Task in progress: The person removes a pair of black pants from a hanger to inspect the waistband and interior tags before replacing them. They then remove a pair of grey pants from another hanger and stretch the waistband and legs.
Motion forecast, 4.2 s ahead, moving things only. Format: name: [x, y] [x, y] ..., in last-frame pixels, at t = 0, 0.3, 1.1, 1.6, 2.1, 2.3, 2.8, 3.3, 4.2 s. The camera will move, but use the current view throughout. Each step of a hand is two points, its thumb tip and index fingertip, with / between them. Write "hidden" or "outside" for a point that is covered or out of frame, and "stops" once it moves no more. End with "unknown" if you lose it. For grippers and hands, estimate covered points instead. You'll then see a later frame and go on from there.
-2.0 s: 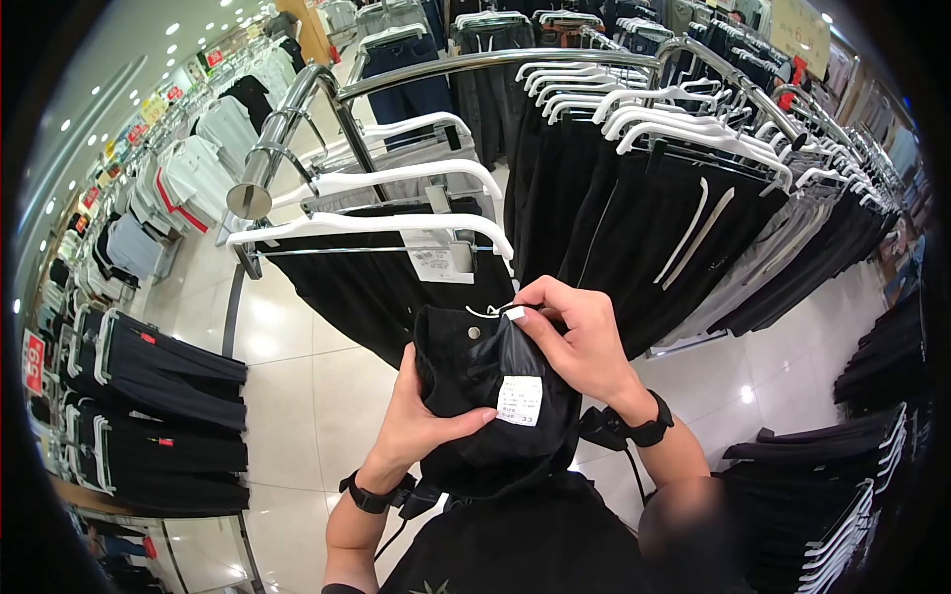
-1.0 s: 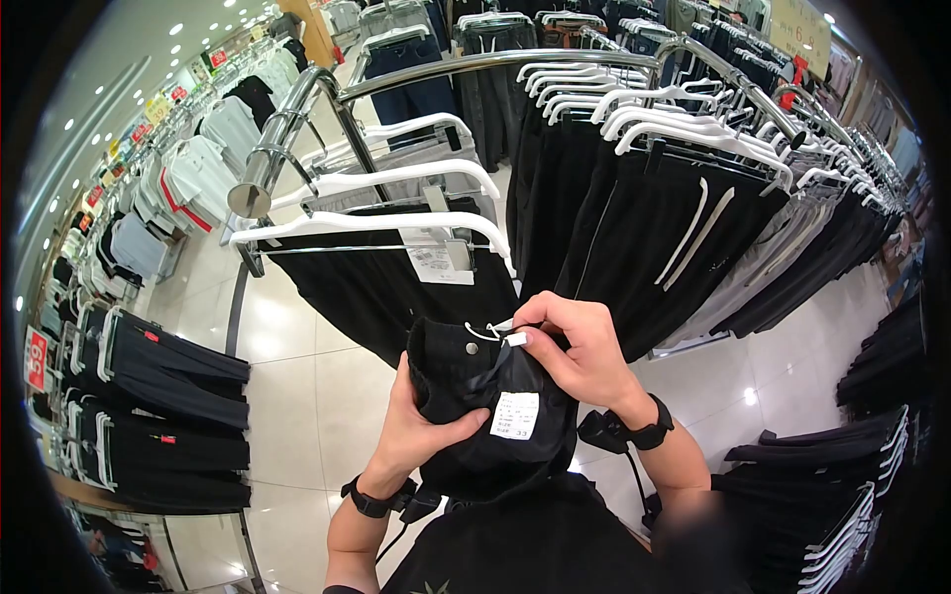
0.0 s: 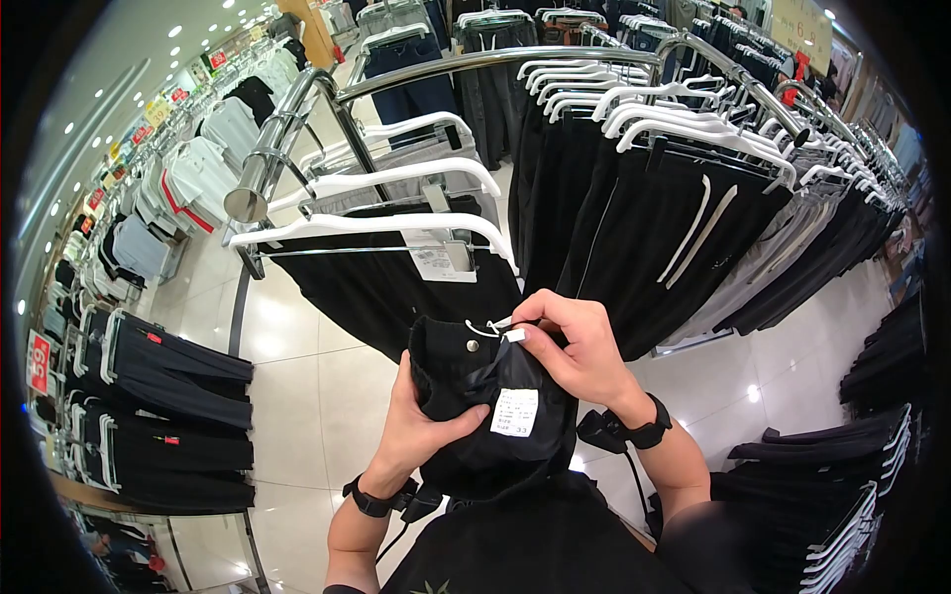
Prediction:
black pants with white tags: [492, 413] [492, 412] [490, 411] [480, 412] [472, 414] [473, 412] [477, 408] [485, 403] [474, 406]
right hand: [517, 331]/[519, 324] [516, 330]/[518, 322] [517, 334]/[518, 324] [528, 354]/[532, 334] [511, 401]/[516, 358] [497, 390]/[502, 351] [498, 385]/[503, 345] [516, 337]/[516, 329] [507, 360]/[511, 345]

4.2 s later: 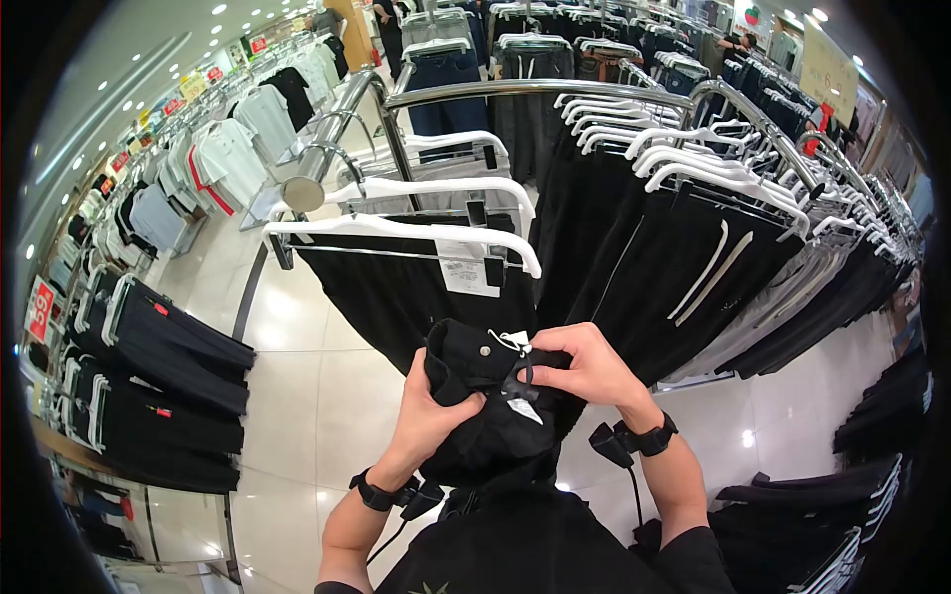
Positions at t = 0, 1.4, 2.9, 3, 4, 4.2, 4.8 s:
black pants with white tags: [490, 416] [429, 423] [408, 406] [404, 386] [386, 364] [375, 356] [373, 341]
left hand: [485, 394]/[460, 355] [326, 372]/[325, 348] [280, 384]/[274, 381] [268, 352]/[266, 344] [268, 316]/[270, 310] [259, 311]/[261, 306] [254, 288]/[260, 286]
right hand: [527, 375]/[531, 362] [518, 363]/[513, 341] [536, 338]/[505, 323] [546, 338]/[510, 322] [526, 325]/[525, 303] [529, 312]/[522, 287] [528, 256]/[539, 253]

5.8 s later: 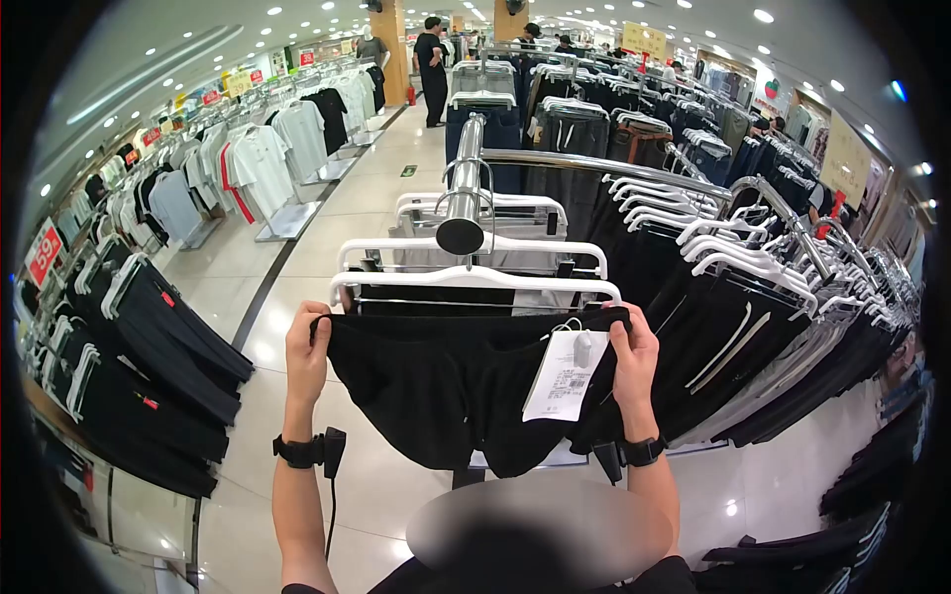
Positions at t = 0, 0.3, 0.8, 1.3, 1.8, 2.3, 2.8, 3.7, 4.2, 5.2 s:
black pants with white tags: [465, 382] [468, 388] [468, 411] [454, 424] [423, 448] [375, 472] [421, 468] [555, 448] [586, 453] [571, 454]
white hanger with metal clips: [470, 276] [469, 275] [469, 275] [469, 275] [469, 275] [467, 277] [537, 326] [618, 421] [640, 424] [628, 420]
left hand: [326, 315]/[325, 321] [319, 329]/[320, 327] [365, 388]/[341, 355] [345, 400]/[321, 372] [350, 429]/[333, 416] [328, 454]/[311, 440] [359, 444]/[335, 432] [551, 413]/[555, 390] [575, 420]/[577, 400] [568, 413]/[548, 401]
right hand: [611, 321]/[606, 313] [619, 329]/[624, 325] [628, 355]/[629, 359] [612, 397]/[611, 392] [542, 393]/[547, 363] [486, 289]/[504, 278] [557, 343]/[569, 336] [622, 470]/[628, 432] [610, 381]/[603, 366] [603, 408]/[611, 396]

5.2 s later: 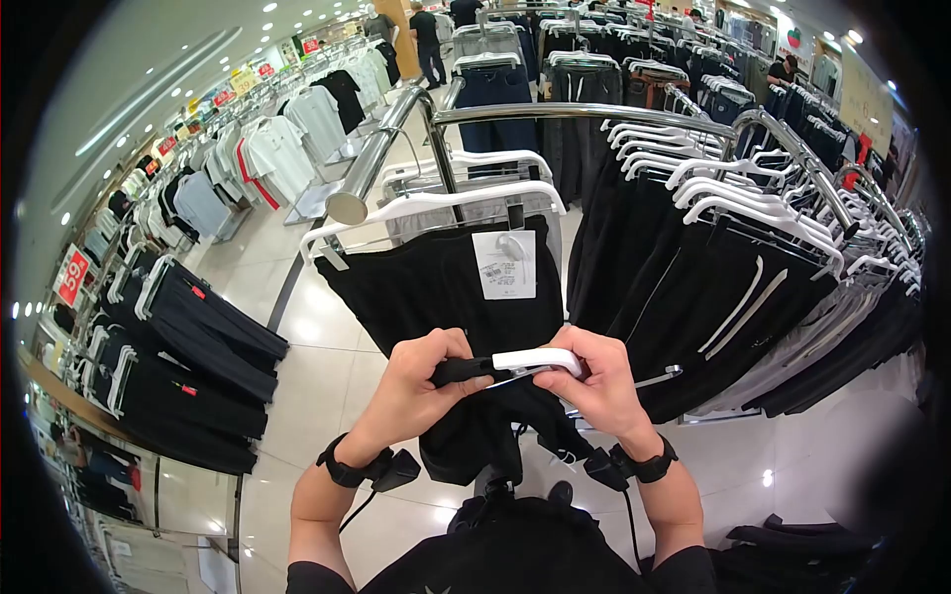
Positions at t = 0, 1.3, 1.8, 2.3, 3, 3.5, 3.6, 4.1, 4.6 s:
black pants with white tags: [487, 426] [483, 437] [483, 440] [461, 419] [400, 416] [414, 424] [416, 425] [435, 424] [435, 416]
white hanger with metal clips: [568, 394] [563, 401] [559, 400] [553, 385] [508, 343] [374, 333] [370, 340] [380, 350] [381, 344]
left hand: [489, 381]/[461, 367] [487, 388]/[464, 375] [486, 390]/[462, 376] [447, 362]/[430, 352] [257, 345]/[261, 326] [254, 379]/[254, 356] [265, 391]/[263, 368] [291, 406]/[289, 382] [309, 404]/[307, 383]
right hand: [532, 377]/[545, 364] [520, 384]/[536, 370] [515, 387]/[516, 364] [577, 431]/[588, 396] [535, 415]/[549, 375] [529, 401]/[538, 364] [525, 398]/[534, 361] [530, 401]/[528, 356] [525, 395]/[522, 348]

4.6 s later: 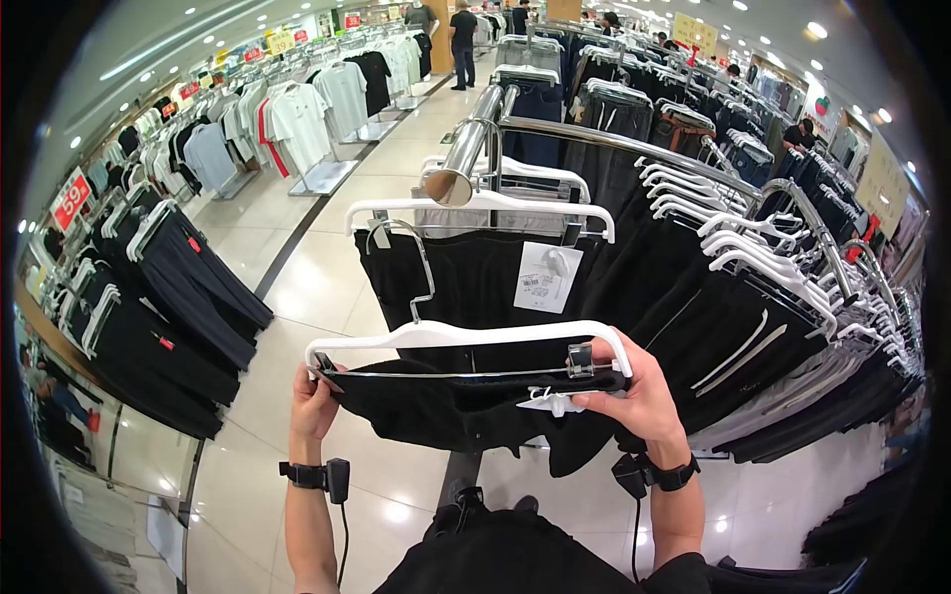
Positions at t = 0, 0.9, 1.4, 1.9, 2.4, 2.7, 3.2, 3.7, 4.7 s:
black pants with white tags: [473, 413] [473, 414] [486, 448] [480, 451] [497, 462] [502, 469] [503, 445] [502, 442] [483, 443]
white hanger with metal clips: [426, 333] [423, 351] [440, 388] [452, 390] [455, 402] [459, 403] [440, 389] [432, 391] [422, 399]
left hand: [322, 384]/[323, 361] [353, 398]/[357, 383] [461, 445]/[440, 366] [497, 423]/[477, 384] [502, 428]/[476, 393] [503, 432]/[477, 396] [489, 417]/[457, 359] [475, 410]/[461, 355] [473, 395]/[465, 350]
right hand: [576, 401]/[581, 357] [552, 415]/[529, 371] [527, 431]/[492, 397] [538, 404]/[529, 358] [540, 389]/[526, 364] [544, 398]/[535, 376] [555, 394]/[567, 372] [549, 393]/[549, 369] [552, 398]/[552, 375]

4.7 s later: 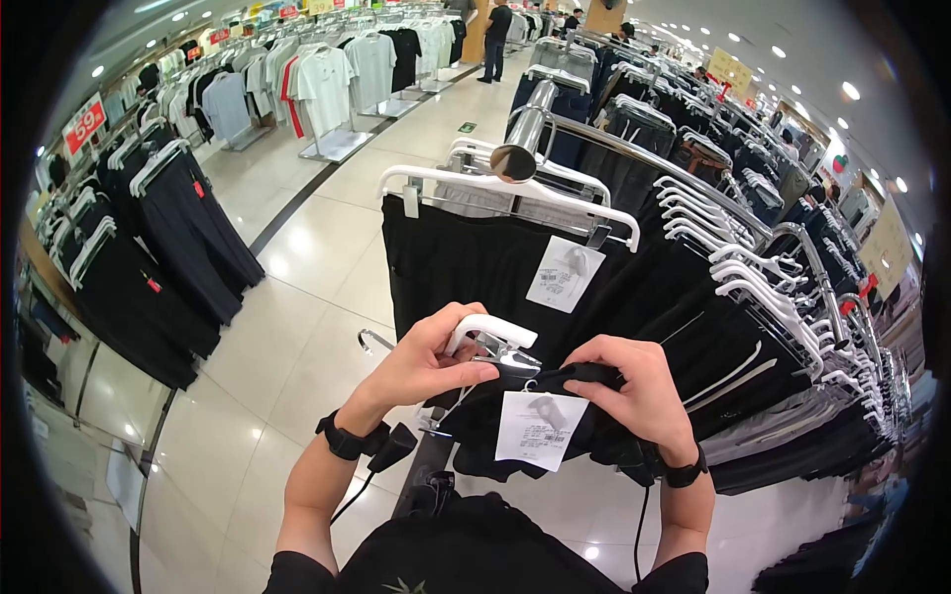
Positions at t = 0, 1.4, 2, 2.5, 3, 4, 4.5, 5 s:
black pants with white tags: [498, 423] [497, 424] [507, 425] [514, 426] [509, 417] [504, 403] [491, 426] [495, 429]
white hanger with metal clips: [441, 371] [442, 382] [445, 382] [442, 381] [410, 365] [434, 362] [425, 375] [433, 364]
left hand: [495, 373]/[492, 327] [511, 374]/[494, 352] [516, 374]/[505, 353] [519, 381]/[509, 358] [522, 367]/[508, 343] [523, 348]/[501, 334] [548, 413]/[533, 383] [548, 439]/[548, 378]
right hand: [572, 386]/[576, 363] [552, 379]/[562, 359] [552, 379]/[560, 357] [560, 388]/[565, 364] [579, 361]/[594, 342] [559, 383]/[567, 379] [547, 409]/[563, 384] [542, 409]/[549, 391]

